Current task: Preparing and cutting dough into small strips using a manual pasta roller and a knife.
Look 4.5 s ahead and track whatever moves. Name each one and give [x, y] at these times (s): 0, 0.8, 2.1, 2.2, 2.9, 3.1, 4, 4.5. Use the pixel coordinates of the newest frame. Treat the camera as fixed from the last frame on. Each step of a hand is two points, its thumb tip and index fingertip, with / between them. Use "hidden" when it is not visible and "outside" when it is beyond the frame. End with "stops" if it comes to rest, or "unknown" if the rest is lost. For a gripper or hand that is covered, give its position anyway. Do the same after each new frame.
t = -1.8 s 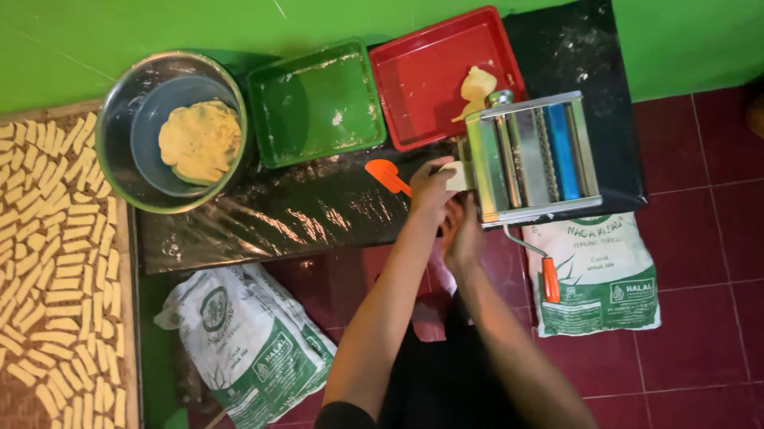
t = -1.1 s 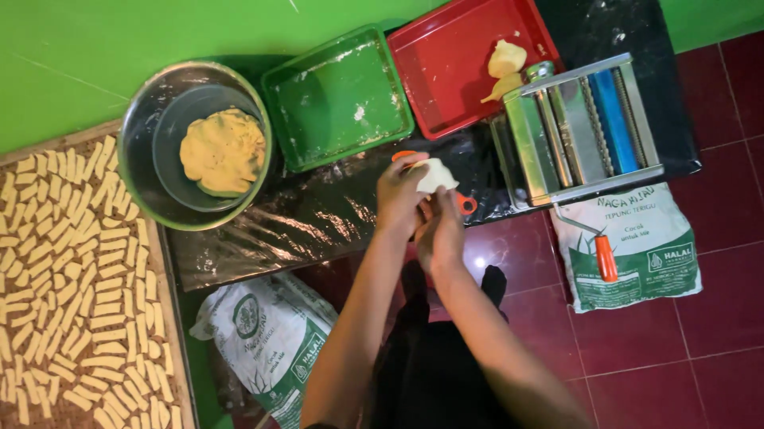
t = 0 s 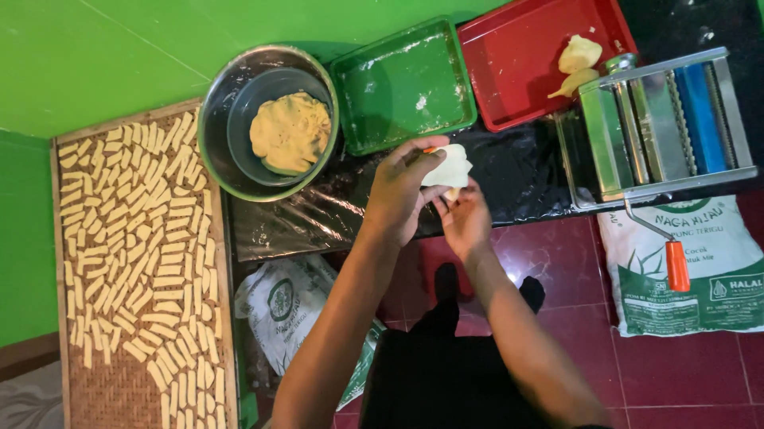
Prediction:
flat pale dough sheet: [448, 169] [382, 211] [379, 216] [384, 215] [383, 208] stops
left hand: [449, 153]/[448, 137] [337, 202]/[337, 193] [317, 227]/[316, 216] [333, 220]/[326, 209] [431, 227]/[424, 200] stops
right hand: [465, 188]/[467, 176] [432, 200]/[426, 196] [426, 219]/[429, 209] [431, 219]/[435, 207] [448, 202]/[452, 198] [437, 207]/[440, 197] [449, 200]/[453, 195] [439, 203]/[441, 190]

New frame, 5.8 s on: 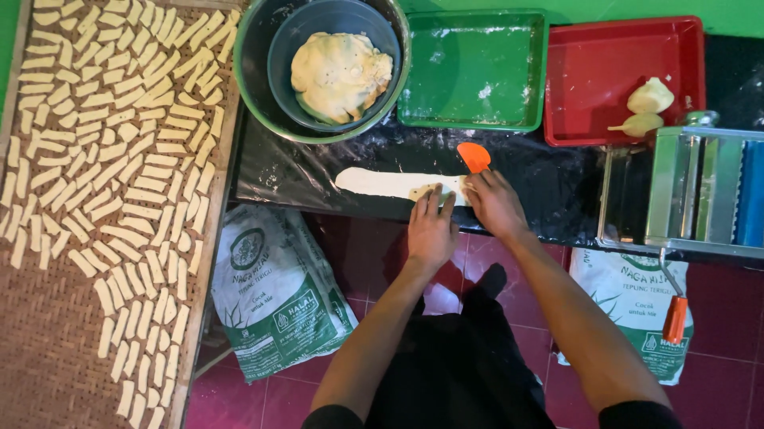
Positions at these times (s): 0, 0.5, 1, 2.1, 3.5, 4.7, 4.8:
flat pale dough sheet: [403, 185] [412, 185] [417, 184] [419, 195] stops
orange plastic spatula knife: [476, 160] [476, 160] [502, 179] [560, 199] [336, 191] [324, 195] [328, 190]
left hand: [453, 223]/[454, 194] [451, 219]/[452, 193] [458, 217]/[458, 191] [493, 220]/[508, 188] [353, 197]/[350, 180] [360, 199]/[357, 180] [364, 200]/[362, 184]
right hand: [468, 195]/[467, 183] [493, 180]/[497, 180] [507, 192]/[513, 187] [534, 223]/[545, 208] [382, 211]/[385, 192] [372, 210]/[382, 192] [372, 206]/[380, 187]

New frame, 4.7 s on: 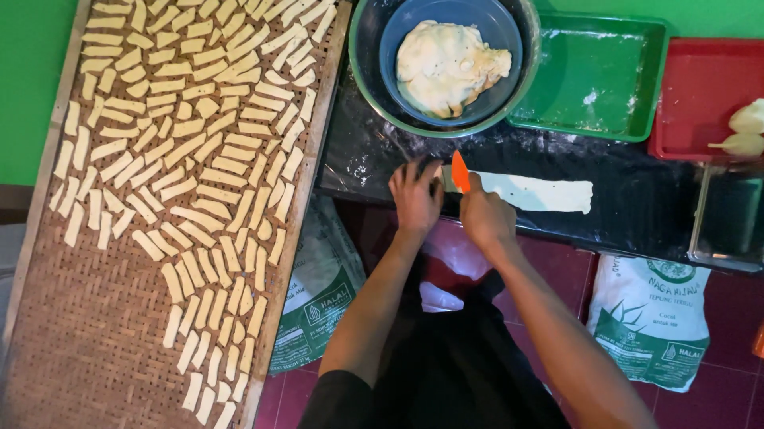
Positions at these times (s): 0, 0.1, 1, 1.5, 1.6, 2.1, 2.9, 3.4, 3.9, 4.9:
orange plastic spatula knife: [461, 175] [458, 170] [465, 204] [470, 169] [468, 168] [472, 193] [479, 175] [481, 199] [491, 173] [505, 182]
left hand: [440, 184]/[442, 164] [444, 185]/[445, 169] [441, 185]/[443, 162] [458, 188]/[453, 171] [457, 187]/[453, 171] [456, 188]/[453, 167] [461, 190]/[460, 173] [462, 189]/[463, 170] [472, 191]/[471, 174] [477, 190]/[482, 170]
right hand: [470, 197]/[474, 178] [466, 192]/[469, 174] [477, 218]/[476, 207] [481, 186]/[480, 173] [481, 185]/[480, 173] [484, 214]/[483, 198] [490, 193]/[487, 178] [491, 221]/[489, 205] [502, 192]/[499, 178] [517, 198]/[515, 184]

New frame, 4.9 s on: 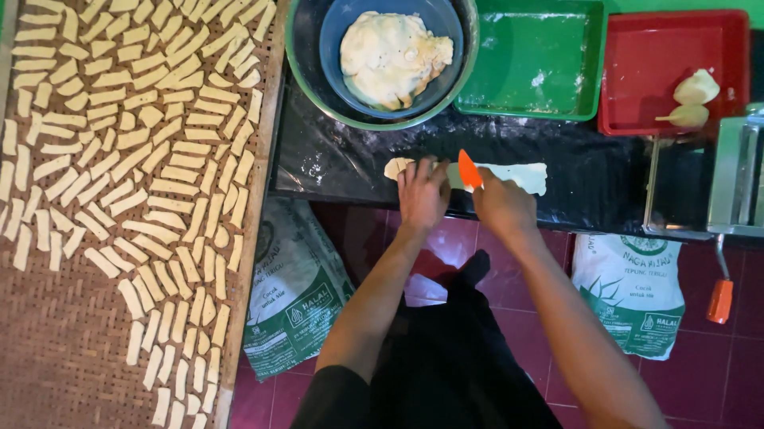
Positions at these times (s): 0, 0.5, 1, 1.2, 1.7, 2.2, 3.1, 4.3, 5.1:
orange plastic spatula knife: [470, 173] [464, 180] [485, 194] [479, 173] [471, 175] [483, 210] [481, 187] [487, 180] [506, 171]
left hand: [446, 183]/[448, 162] [450, 186]/[447, 169] [446, 187]/[449, 161] [455, 188]/[456, 170] [455, 189]/[453, 169] [456, 189]/[456, 168] [466, 194]/[463, 170] [477, 197]/[471, 174] [486, 195]/[481, 172]
right hand: [482, 188]/[481, 174] [476, 194]/[476, 186] [498, 211]/[495, 200] [492, 190]/[489, 176] [483, 189]/[479, 180] [494, 220]/[491, 212] [493, 200]/[492, 193] [505, 189]/[497, 186] [520, 189]/[511, 174]

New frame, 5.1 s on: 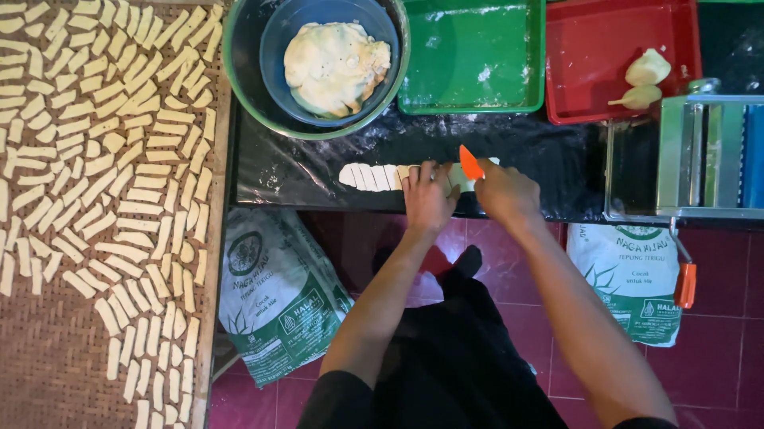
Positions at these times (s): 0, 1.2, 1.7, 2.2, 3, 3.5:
orange plastic spatula knife: [472, 166] [480, 169] [472, 170] [489, 209] [481, 171] [502, 209]
left hand: [457, 191]/[450, 169] [461, 185]/[459, 166] [462, 186]/[457, 171] [461, 185]/[458, 168] [472, 188]/[467, 171] [474, 186]/[466, 165]
right hand: [486, 182]/[478, 168] [495, 182]/[487, 173] [493, 181]/[482, 175] [509, 219]/[498, 219] [499, 181]/[489, 181] [520, 216]/[507, 214]

